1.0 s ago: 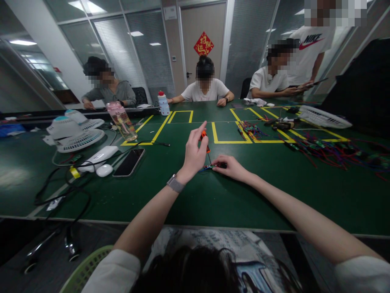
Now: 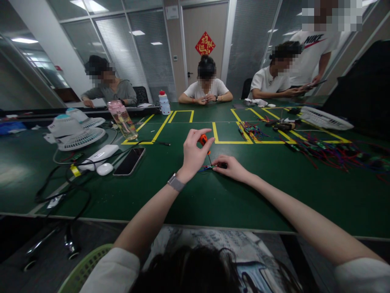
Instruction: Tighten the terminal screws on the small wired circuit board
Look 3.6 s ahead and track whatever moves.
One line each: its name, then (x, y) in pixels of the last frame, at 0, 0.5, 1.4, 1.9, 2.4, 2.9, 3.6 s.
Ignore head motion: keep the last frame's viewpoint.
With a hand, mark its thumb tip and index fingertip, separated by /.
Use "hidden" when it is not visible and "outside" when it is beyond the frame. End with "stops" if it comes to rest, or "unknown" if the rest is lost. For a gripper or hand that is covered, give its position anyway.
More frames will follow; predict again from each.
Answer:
left hand: (212, 138)/(211, 129) (207, 137)/(208, 126) (203, 135)/(207, 125) (205, 134)/(207, 127) stops

